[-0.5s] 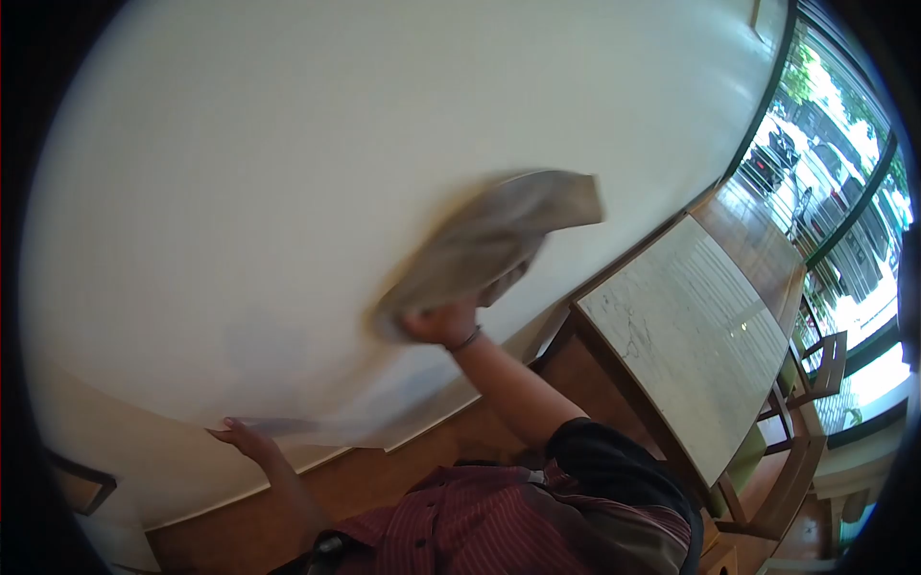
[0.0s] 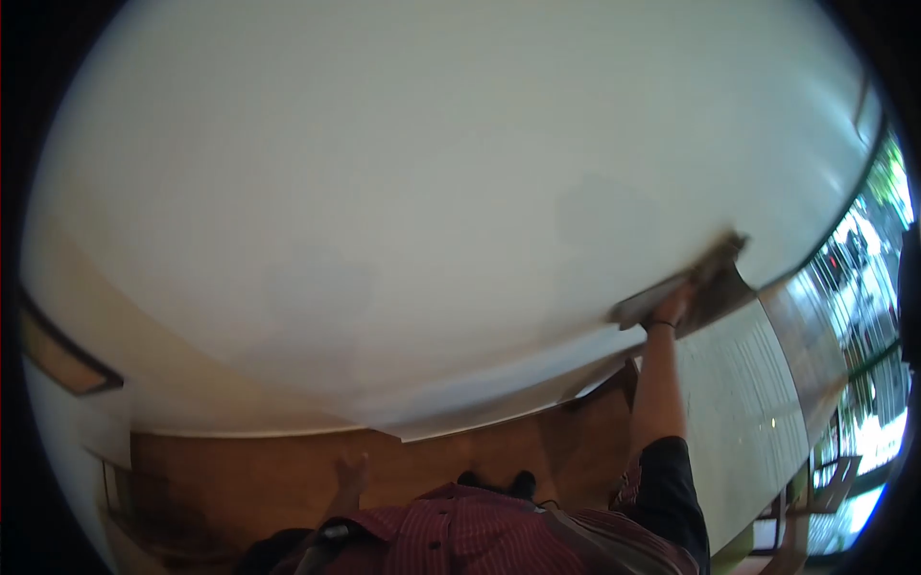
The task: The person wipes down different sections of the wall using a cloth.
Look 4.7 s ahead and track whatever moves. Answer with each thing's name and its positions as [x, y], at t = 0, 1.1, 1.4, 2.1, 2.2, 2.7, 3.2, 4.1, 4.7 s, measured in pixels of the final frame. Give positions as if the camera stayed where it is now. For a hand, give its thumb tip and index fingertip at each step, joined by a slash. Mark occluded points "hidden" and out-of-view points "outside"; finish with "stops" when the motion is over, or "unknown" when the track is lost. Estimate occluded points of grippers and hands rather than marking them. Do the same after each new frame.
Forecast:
grey cleaning cloth: [694, 287] [266, 366] [596, 266] [375, 372] [481, 337] [436, 378] [597, 334] hidden hidden
left hand: [360, 451]/[339, 445] [157, 314]/[142, 284] [168, 315]/[152, 282] [173, 311]/[167, 285] [172, 314]/[165, 288] [166, 309]/[173, 296] [162, 311]/[170, 296] [163, 313]/[171, 297] [163, 313]/[163, 305]
right hand: [658, 270]/[681, 262] [285, 383]/[269, 358] [549, 266]/[581, 255] [380, 372]/[388, 339] [467, 323]/[489, 296] [378, 388]/[399, 366] [586, 322]/[601, 309] unknown

